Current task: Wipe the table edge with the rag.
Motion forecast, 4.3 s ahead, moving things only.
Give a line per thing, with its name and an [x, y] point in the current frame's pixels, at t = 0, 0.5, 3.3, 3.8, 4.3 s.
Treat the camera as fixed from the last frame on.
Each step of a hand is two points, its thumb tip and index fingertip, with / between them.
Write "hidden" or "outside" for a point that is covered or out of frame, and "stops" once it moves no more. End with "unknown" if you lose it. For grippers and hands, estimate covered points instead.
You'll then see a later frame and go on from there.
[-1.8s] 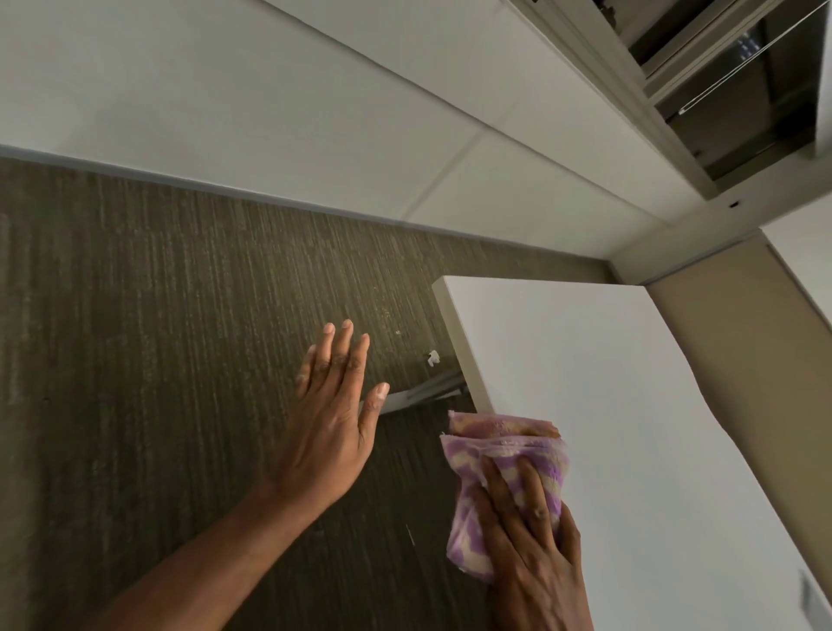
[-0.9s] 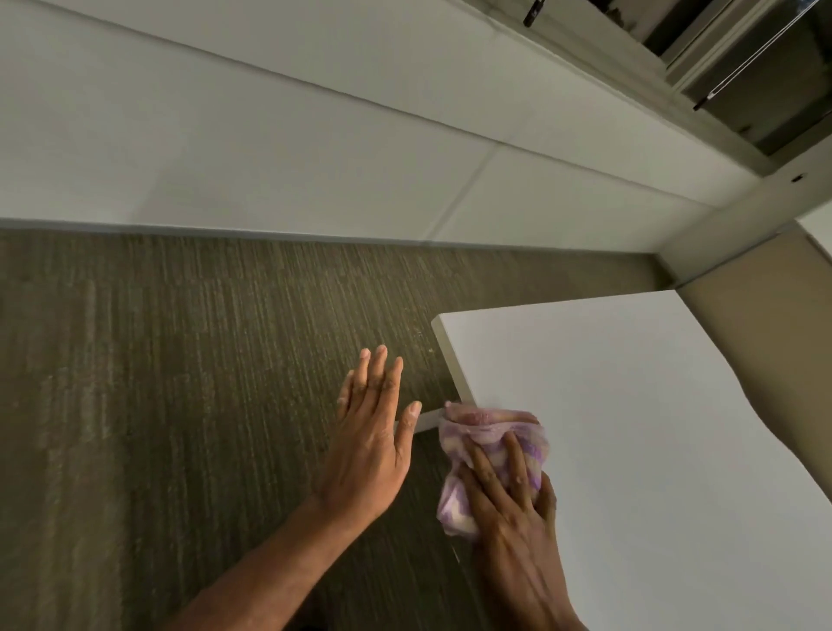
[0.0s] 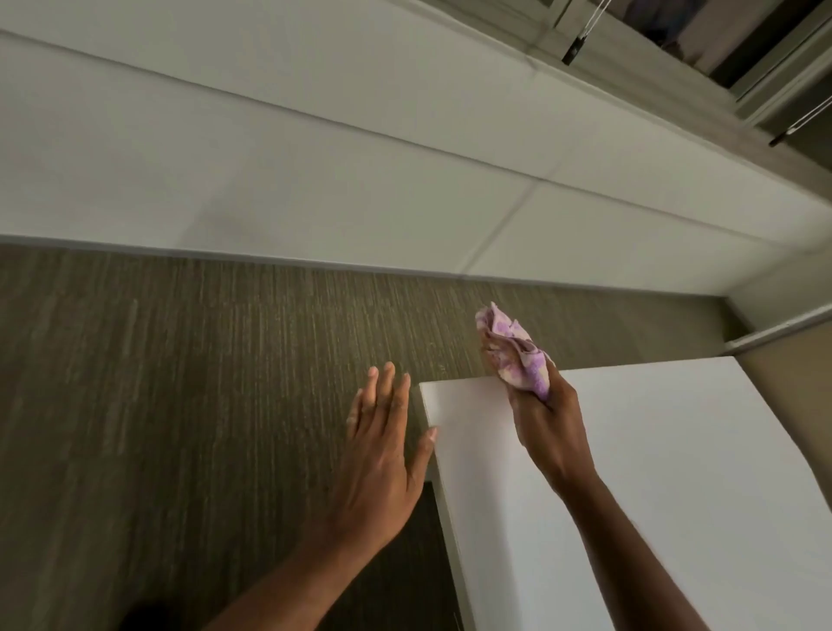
purple and cream zigzag rag: [515, 351] [549, 334] hidden hidden [540, 351]
left hand: [432, 431]/[403, 377] [464, 449]/[468, 401] unknown
right hand: [516, 382]/[509, 342] [553, 358]/[546, 325] unknown

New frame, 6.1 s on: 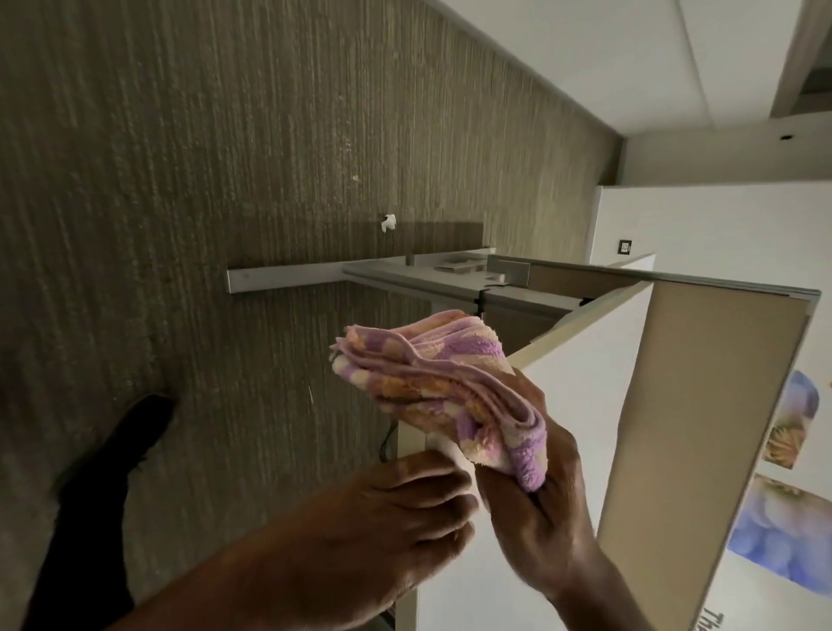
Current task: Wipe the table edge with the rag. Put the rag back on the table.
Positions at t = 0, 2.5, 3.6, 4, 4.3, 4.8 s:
purple and cream zigzag rag: [449, 388] [463, 399] [446, 543] outside outside outside
left hand: [431, 522]/[459, 496] [437, 586]/[429, 566] [365, 509]/[371, 465] outside/[451, 592] outside outside
right hand: [477, 438]/[457, 385] [481, 456]/[483, 398] [421, 619]/[415, 540] outside outside outside

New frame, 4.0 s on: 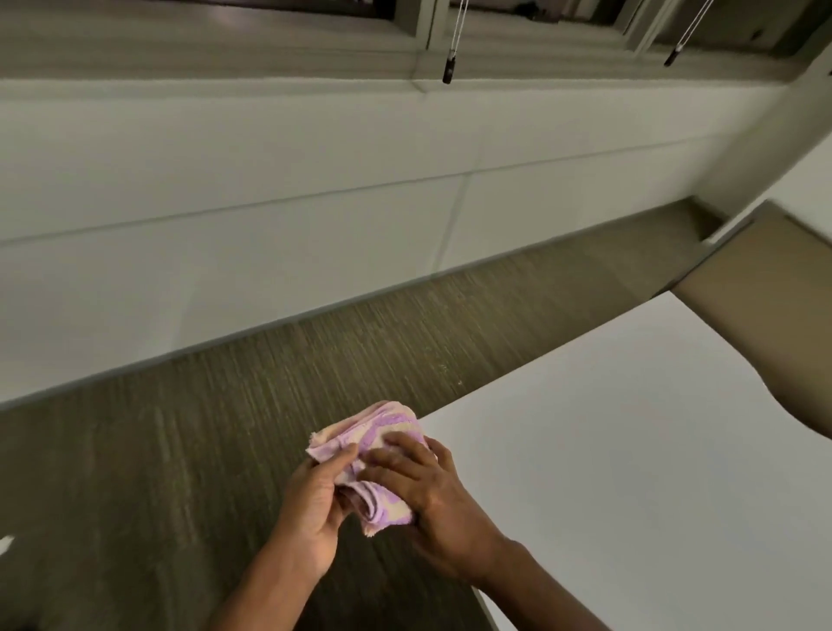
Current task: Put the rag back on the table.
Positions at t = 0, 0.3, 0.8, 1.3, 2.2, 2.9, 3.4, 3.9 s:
purple and cream zigzag rag: [372, 459] [402, 458] [499, 430] [558, 404] [717, 476] [794, 450] [765, 390] [754, 373]
left hand: [363, 450]/[361, 439] [389, 440]/[374, 413] [495, 424]/[465, 388] [539, 375]/[527, 357] [660, 442]/[657, 424] [735, 420]/[732, 403] [719, 370]/[710, 361] [720, 357]/[714, 349]
right hand: [372, 508]/[355, 461] [411, 557]/[430, 443] [554, 467]/[498, 477] [565, 450]/[560, 446] [764, 528]/[740, 524] [827, 499]/outside [793, 421]/[800, 421] [782, 397]/[783, 401]

